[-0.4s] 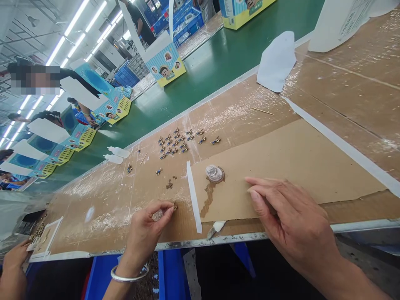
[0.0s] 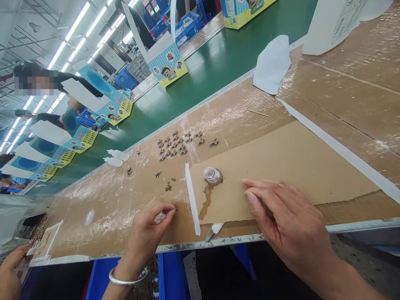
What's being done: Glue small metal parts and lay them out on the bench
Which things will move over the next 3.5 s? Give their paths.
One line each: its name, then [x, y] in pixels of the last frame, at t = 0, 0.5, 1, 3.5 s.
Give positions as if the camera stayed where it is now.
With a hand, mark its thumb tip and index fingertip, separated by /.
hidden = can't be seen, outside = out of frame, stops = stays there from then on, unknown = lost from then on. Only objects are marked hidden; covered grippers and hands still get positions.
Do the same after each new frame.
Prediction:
small brass and dark metal part: [175, 209] [174, 210] hidden [185, 295]
left hand: [172, 211]/[174, 213] [172, 209]/[173, 212] [173, 208]/[176, 212] outside
right hand: [251, 198]/[248, 196] [249, 204]/[242, 198] [205, 238]/[196, 238] [195, 294]/outside

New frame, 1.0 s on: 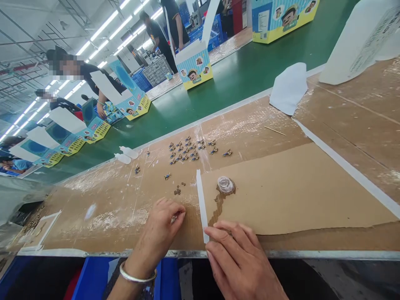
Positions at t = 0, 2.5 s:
left hand: [183, 212]/[185, 217] outside
right hand: [218, 247]/[208, 246] outside

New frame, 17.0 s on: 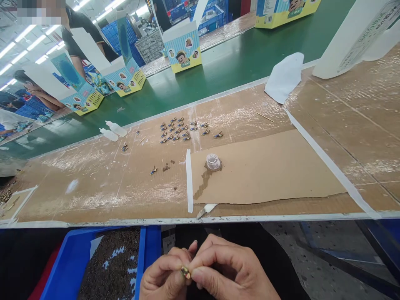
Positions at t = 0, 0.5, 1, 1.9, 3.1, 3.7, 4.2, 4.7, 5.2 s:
small brass and dark metal part: [186, 272] [186, 270] [200, 214] [215, 156] [173, 186] [171, 189] stops
right hand: [192, 272]/[192, 283] [193, 270]/[192, 277] [252, 193]/[248, 202] [266, 166]/[258, 165] stops

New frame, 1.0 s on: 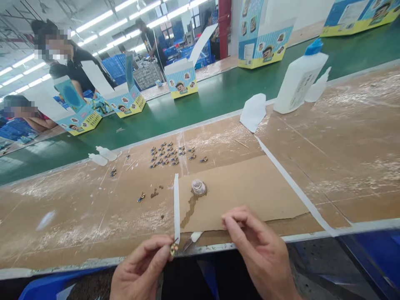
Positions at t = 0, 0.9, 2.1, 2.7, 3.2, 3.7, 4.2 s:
small brass and dark metal part: [185, 245] [199, 183] [161, 214] [159, 217] stops
right hand: [229, 220]/[227, 229] [242, 192]/[235, 191] stops

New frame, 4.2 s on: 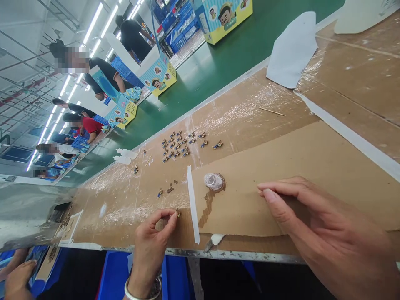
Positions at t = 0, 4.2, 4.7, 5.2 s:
left hand: [175, 216]/[175, 216] [175, 181]/[176, 182] unknown

